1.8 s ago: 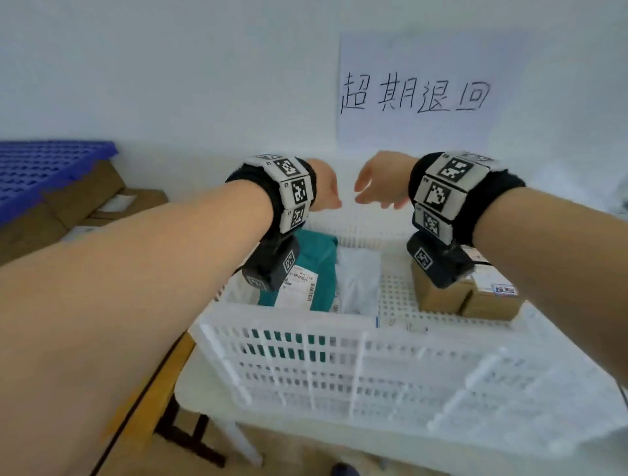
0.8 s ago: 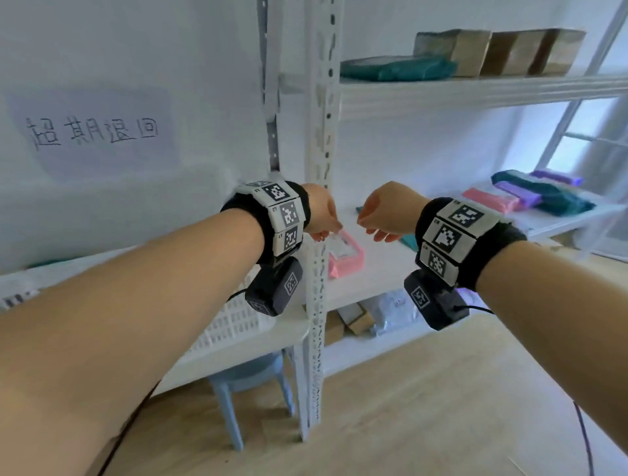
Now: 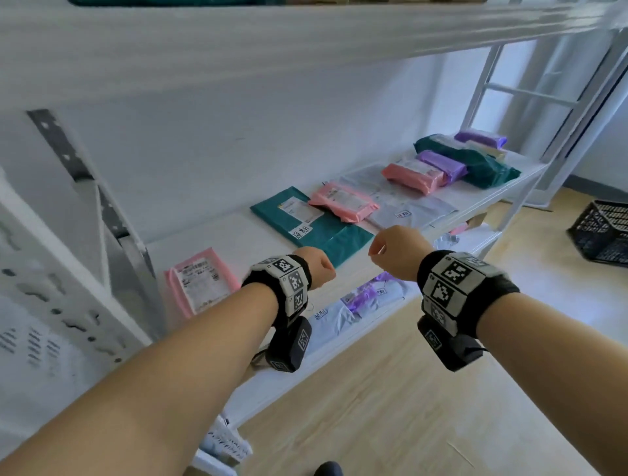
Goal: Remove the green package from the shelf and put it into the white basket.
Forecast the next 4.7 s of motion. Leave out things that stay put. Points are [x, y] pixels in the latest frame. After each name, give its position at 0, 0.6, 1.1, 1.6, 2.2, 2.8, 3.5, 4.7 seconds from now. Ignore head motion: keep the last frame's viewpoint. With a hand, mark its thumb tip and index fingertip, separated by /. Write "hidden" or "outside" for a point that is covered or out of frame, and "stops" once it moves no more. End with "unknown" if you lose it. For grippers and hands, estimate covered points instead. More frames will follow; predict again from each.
flat green mailer package: [310, 226] [310, 226] [310, 227] [312, 247] [316, 265] [306, 254] [305, 241] [105, 406]
left hand: [332, 272]/[331, 278] [333, 265]/[328, 267] [325, 260]/[318, 262] [311, 280]/[300, 276] [301, 269]/[303, 276] [298, 274]/[289, 274] [305, 267]/[295, 266] outside
right hand: [378, 250]/[370, 255] [364, 260]/[358, 259] [361, 258]/[349, 255] [349, 251]/[343, 253] [338, 247]/[341, 234] [337, 251]/[333, 249] [341, 243]/[336, 237] [218, 439]/[211, 424]

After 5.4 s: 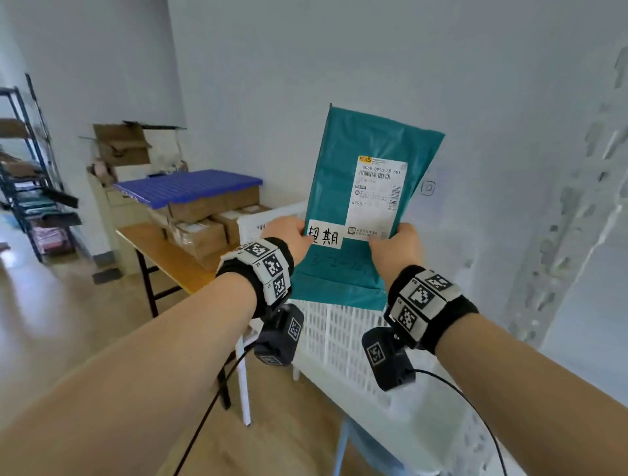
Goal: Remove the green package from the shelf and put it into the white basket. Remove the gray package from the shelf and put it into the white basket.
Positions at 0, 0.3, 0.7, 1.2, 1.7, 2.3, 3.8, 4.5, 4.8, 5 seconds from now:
flat green mailer package: [358, 206] [345, 152] [332, 178] [316, 212] [306, 256] [298, 265] [302, 273] [294, 245] stops
left hand: [311, 233]/[310, 235] [308, 172]/[310, 175] [315, 186]/[314, 192] [316, 218]/[312, 219] [307, 245]/[307, 249] [311, 263]/[309, 260] [302, 284]/[320, 265] [338, 225]/[339, 228] [349, 192]/[352, 197] [356, 178]/[359, 185]
right hand: [379, 237]/[383, 230] [359, 174]/[360, 176] [353, 187]/[354, 191] [340, 230]/[343, 229] [326, 266]/[327, 268] [310, 272]/[313, 271] [305, 288]/[325, 269] [339, 225]/[345, 226] [350, 197]/[357, 203] [360, 184]/[366, 188]

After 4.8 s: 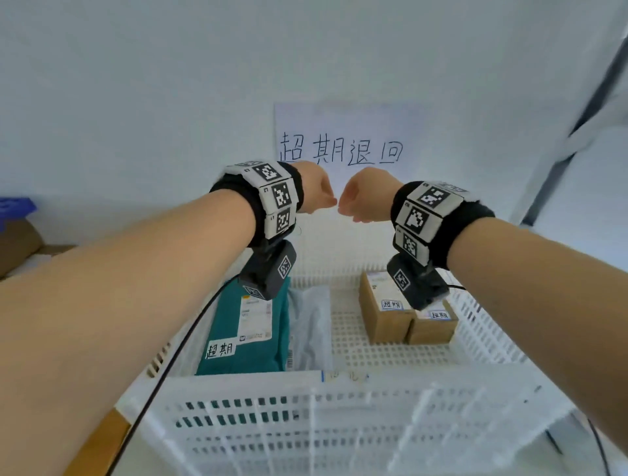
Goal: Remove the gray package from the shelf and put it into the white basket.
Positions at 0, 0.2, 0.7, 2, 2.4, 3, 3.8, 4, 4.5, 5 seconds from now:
left hand: [335, 197]/[330, 202] [396, 177]/[384, 186] outside outside outside outside outside outside outside outside
right hand: [340, 206]/[346, 212] [409, 187]/[406, 189] outside outside outside outside outside outside outside outside

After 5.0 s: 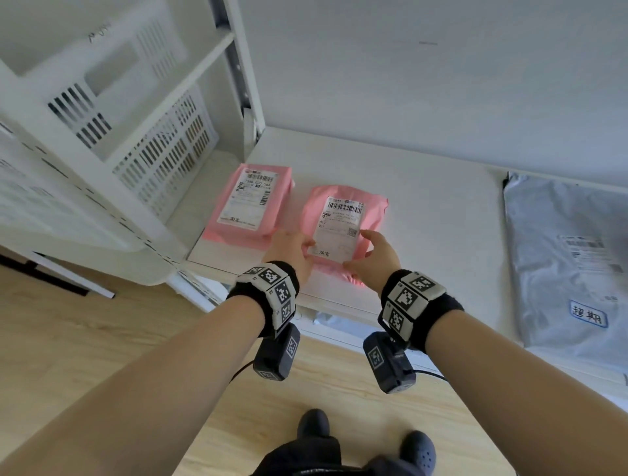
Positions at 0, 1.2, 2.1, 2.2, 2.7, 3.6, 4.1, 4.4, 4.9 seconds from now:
flat gray mailer package: [579, 267] [598, 273] [569, 267] [565, 268] [540, 272] [492, 304] [238, 337] outside outside
left hand: [307, 255]/[314, 243] [512, 308]/[502, 287] [494, 292]/[484, 289] [495, 297]/[479, 291] [494, 319]/[476, 305] [399, 359]/[385, 321] [115, 435]/[107, 399] outside outside
right hand: [347, 269]/[360, 233] [568, 325]/[568, 301] [602, 327]/[624, 308] [587, 325]/[608, 301] [556, 321]/[577, 291] [562, 362]/[554, 320] [293, 403]/[311, 336] [39, 425]/[77, 342] outside

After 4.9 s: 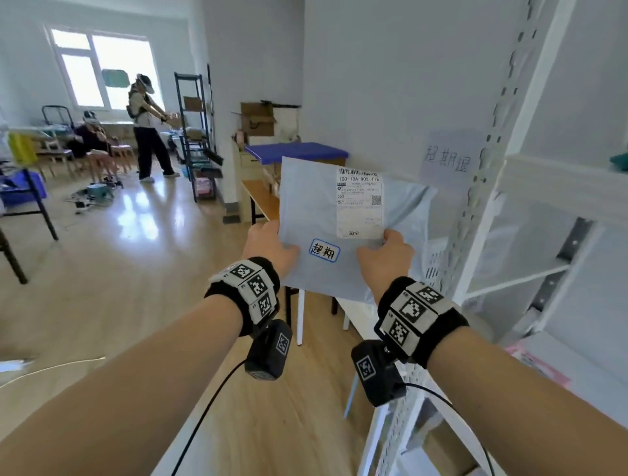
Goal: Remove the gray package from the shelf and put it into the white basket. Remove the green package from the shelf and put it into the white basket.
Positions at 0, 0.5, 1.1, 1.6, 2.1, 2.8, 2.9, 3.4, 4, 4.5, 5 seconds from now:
flat gray mailer package: [351, 228] [337, 140] [368, 154] [367, 184] [354, 204] [362, 222] [363, 224] [364, 227] [359, 211] stops
left hand: [293, 245]/[287, 235] [314, 158]/[320, 153] [360, 161]/[360, 165] [365, 191]/[359, 192] [359, 212]/[356, 213] [350, 240]/[378, 230] [350, 242]/[378, 232] [350, 246]/[378, 235] [371, 223]/[377, 222] [397, 174]/[401, 180] [397, 158]/[405, 167]
right hand: [364, 248]/[375, 236] [367, 164]/[377, 157] [391, 174]/[394, 175] [379, 208]/[383, 212] [367, 227]/[368, 229] [357, 242]/[379, 235] [357, 244]/[379, 236] [357, 247]/[380, 240] [375, 217]/[387, 222] [394, 171]/[400, 174] [400, 161]/[397, 162]

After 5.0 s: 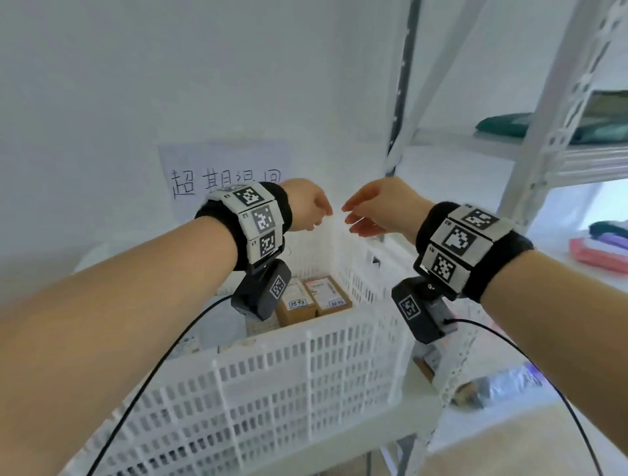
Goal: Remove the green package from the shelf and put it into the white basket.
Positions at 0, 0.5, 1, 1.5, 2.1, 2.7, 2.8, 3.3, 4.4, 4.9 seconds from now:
salmon-pink package with white label: [599, 254] [599, 254] [599, 254] [599, 254] [599, 254] [602, 253] [605, 254] [613, 273] [540, 291] [535, 288]
left hand: [323, 206]/[333, 212] outside outside outside outside outside outside outside [574, 301]/[553, 295] [581, 305]/[541, 284]
right hand: [355, 207]/[342, 212] outside outside outside outside outside outside outside [585, 293]/[566, 285] [584, 294]/[561, 280]

